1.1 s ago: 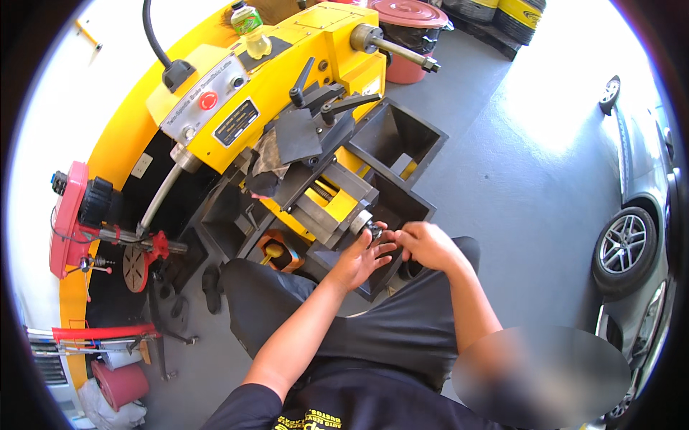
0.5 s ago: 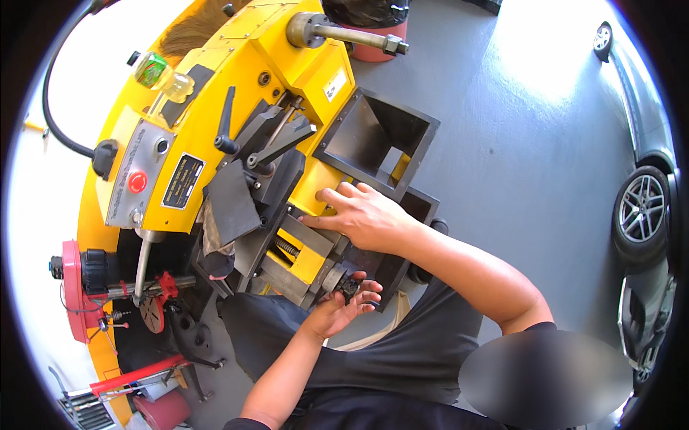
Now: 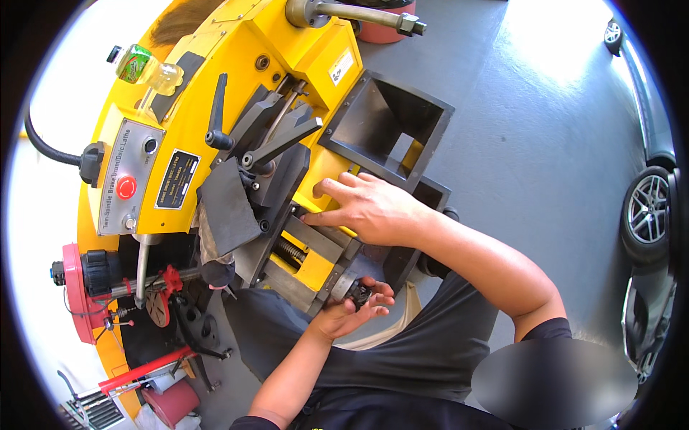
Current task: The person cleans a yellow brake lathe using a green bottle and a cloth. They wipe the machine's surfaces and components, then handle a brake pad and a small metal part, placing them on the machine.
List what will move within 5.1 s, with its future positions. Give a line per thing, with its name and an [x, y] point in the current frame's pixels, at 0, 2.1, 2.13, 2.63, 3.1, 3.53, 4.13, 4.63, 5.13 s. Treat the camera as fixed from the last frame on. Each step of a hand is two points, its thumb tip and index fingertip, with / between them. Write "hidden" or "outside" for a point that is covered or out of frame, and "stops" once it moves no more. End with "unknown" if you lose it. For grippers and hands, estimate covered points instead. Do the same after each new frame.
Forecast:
dark gray sandpaper sheet: [227, 206] [227, 206] [227, 206] [227, 206] [227, 206] [231, 206] [346, 213] [327, 210] [327, 209]
black lathe feed knob: [358, 292] [365, 286] [364, 286] [363, 279] [367, 276] [360, 293] stops
left hand: [346, 306]/[373, 282] [358, 300]/[374, 290] [358, 304]/[372, 297] [363, 310]/[362, 296] [344, 318]/[343, 305] [229, 270]/[222, 251] [246, 254]/[224, 224] [252, 252]/[231, 217] [252, 249]/[231, 215]
right hand: [345, 222]/[306, 217] [378, 300]/[379, 268] [374, 307]/[378, 273] [373, 296]/[371, 272] [379, 286]/[375, 264] [270, 200]/[303, 190] [370, 198]/[369, 184] [335, 208]/[337, 179] [337, 207]/[343, 179]

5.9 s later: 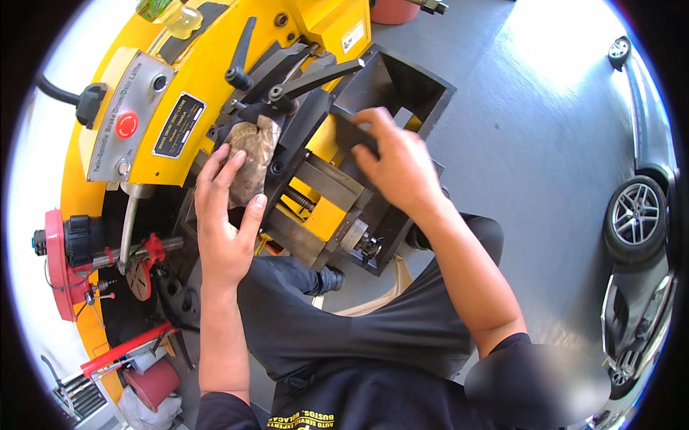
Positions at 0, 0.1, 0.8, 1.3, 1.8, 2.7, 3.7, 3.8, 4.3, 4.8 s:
dark gray sandpaper sheet: [356, 137] [376, 137] [365, 160] [307, 286] [232, 279] [268, 285] [350, 297] [352, 296] [354, 298] [347, 305]
black lathe feed knob: [369, 246] [369, 246] [369, 246] [377, 234] [384, 226] [377, 229] [367, 232] [371, 229] [378, 229] [378, 225]
left hand: [259, 197]/[243, 155] [259, 198]/[244, 155] [258, 205]/[238, 160] [310, 279]/[306, 244] [244, 273]/[239, 265] [279, 286]/[274, 274] [357, 283]/[368, 255] [358, 283]/[368, 254] [361, 285]/[370, 255] [350, 288]/[363, 260]
right hand: [365, 146]/[371, 119] [373, 145]/[380, 117] [380, 153]/[387, 122] [329, 273]/[333, 234] [374, 249]/[388, 249] [363, 258]/[375, 219] [375, 250]/[377, 235] [378, 247]/[379, 230] [377, 246]/[387, 229] [365, 243]/[387, 230]

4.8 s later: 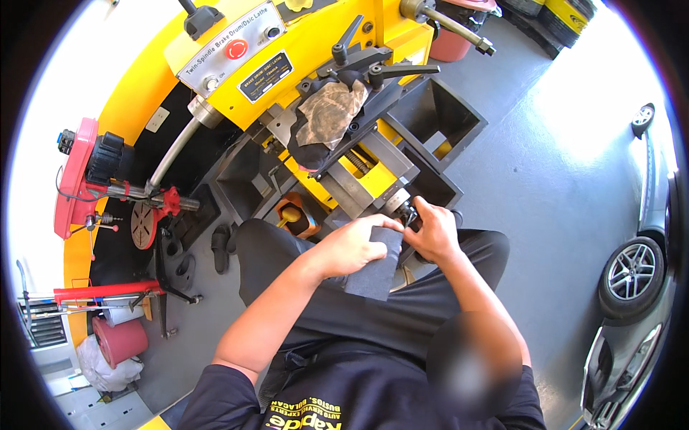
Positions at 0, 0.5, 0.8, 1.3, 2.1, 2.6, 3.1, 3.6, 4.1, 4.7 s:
dark gray sandpaper sheet: [376, 264] [307, 106] [316, 100] [310, 102] [308, 99] stops
left hand: [380, 250]/[395, 231] [312, 94]/[289, 64] [351, 128]/[336, 82] [337, 118]/[335, 80] [334, 105]/[323, 72] [354, 149]/[348, 131] [397, 219]/[391, 239] [395, 233]/[394, 245] [391, 208]/[411, 209] [391, 219]/[404, 231]
right hand: [396, 222]/[417, 216] [412, 197]/[400, 235] [401, 219]/[423, 211] [414, 202]/[396, 231] [391, 232]/[415, 210] [392, 229]/[417, 212] [397, 223]/[411, 207] [392, 210]/[400, 219] [412, 204]/[398, 239] [394, 223]/[415, 216]

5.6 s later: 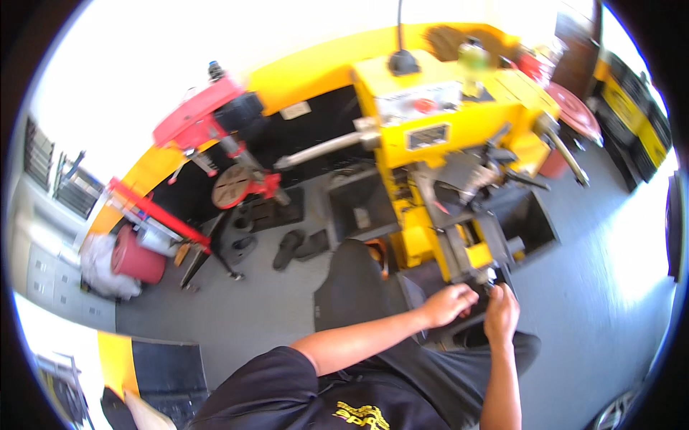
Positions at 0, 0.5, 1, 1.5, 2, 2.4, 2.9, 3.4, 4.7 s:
black lathe feed knob: [488, 288] [489, 287] [494, 288] [483, 288] [477, 285] [473, 283] [479, 285] [479, 284] [481, 290]
left hand: [475, 294]/[472, 304] [479, 294]/[474, 301] [481, 300]/[478, 305] [473, 300]/[470, 305] [461, 291]/[460, 296] [466, 290]/[465, 296] [467, 291]/[464, 296] [472, 298]/[471, 299] [482, 317]/[486, 314]
right hand: [495, 288]/[495, 294] [500, 282]/[496, 293] [500, 286]/[482, 293] [489, 280]/[484, 292] [478, 286]/[481, 293] [484, 281]/[467, 292] [478, 286]/[484, 292] [481, 285]/[483, 290] [494, 288]/[473, 295]

